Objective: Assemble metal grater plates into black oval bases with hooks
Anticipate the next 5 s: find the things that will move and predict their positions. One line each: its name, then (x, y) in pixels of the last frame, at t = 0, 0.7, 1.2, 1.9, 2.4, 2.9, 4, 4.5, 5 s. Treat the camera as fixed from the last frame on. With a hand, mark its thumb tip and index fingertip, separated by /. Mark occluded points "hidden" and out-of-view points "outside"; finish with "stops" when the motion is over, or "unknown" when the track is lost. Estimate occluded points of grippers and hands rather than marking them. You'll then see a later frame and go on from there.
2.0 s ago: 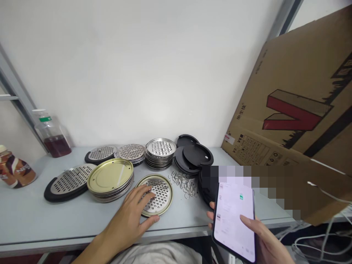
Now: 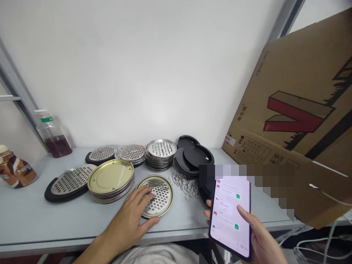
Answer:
right hand: (235, 200)/(222, 195) (237, 201)/(225, 195) (233, 201)/(224, 196) (233, 205)/(224, 197) (234, 202)/(224, 196) (235, 201)/(223, 197) (235, 203)/(225, 197) (235, 202)/(225, 197) (234, 208)/(225, 197)

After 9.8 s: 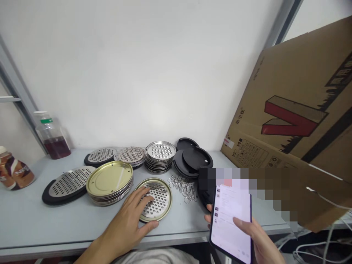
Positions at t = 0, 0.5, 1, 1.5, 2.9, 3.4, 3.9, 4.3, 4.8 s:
right hand: (230, 211)/(222, 201) (232, 203)/(221, 201) (230, 207)/(221, 201) (231, 212)/(223, 199) (229, 209)/(222, 200) (229, 209)/(222, 201) (229, 205)/(221, 200) (233, 204)/(222, 200) (228, 209)/(221, 201)

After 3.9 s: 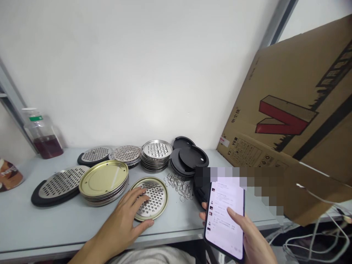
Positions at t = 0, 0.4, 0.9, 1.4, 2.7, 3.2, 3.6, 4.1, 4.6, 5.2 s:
left hand: (149, 219)/(149, 198) (149, 219)/(149, 199) (149, 220)/(149, 199) (149, 219)/(149, 199) (149, 219)/(150, 199) (149, 219)/(149, 198) (149, 219)/(149, 199) (149, 218)/(149, 199) (148, 218)/(150, 196) (123, 240)/(129, 233)

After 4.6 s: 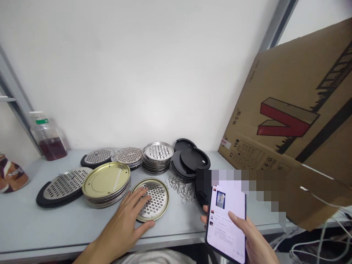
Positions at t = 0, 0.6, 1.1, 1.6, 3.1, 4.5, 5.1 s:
black smartphone: (227, 221) (227, 221) (227, 222) (228, 222) (234, 210) (231, 208) (230, 209)
left hand: (150, 220)/(152, 198) (125, 242)/(131, 234) unknown

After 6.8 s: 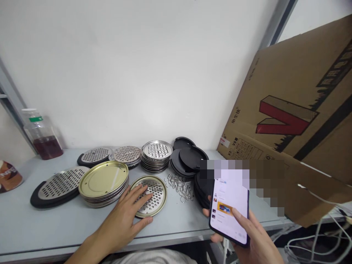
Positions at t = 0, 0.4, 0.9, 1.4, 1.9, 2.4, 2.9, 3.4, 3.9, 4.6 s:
right hand: (228, 204)/(220, 196) (226, 214)/(222, 195) (225, 209)/(222, 196) (226, 212)/(225, 195) (225, 213)/(223, 196) (226, 208)/(221, 195) (227, 206)/(218, 197) (226, 216)/(220, 197) (226, 215)/(220, 197) (226, 209)/(221, 196)

